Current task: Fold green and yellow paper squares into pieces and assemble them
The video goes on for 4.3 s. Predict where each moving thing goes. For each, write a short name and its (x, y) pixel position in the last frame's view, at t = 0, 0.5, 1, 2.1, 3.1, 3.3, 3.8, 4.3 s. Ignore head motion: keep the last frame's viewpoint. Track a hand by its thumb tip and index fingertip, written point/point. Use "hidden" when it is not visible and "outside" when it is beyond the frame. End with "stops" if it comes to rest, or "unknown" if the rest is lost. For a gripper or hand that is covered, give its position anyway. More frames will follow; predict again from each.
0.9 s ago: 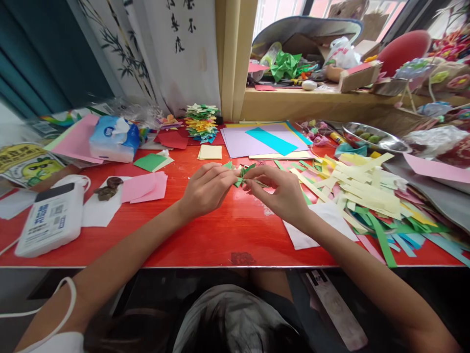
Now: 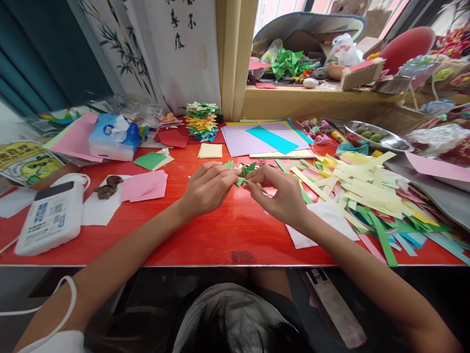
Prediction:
left hand: (233, 183)/(241, 181) (234, 184)/(242, 180) (233, 184)/(241, 180) (233, 183)/(240, 179) (234, 183)/(241, 180) (234, 183)/(242, 181) (241, 189)/(244, 182) (242, 184)/(243, 174)
right hand: (251, 185)/(253, 189) (253, 186)/(250, 191) (254, 185)/(246, 185) (255, 185)/(245, 186) (254, 183)/(246, 183) (254, 181)/(246, 181) (253, 177)/(250, 180) (252, 177)/(246, 168)

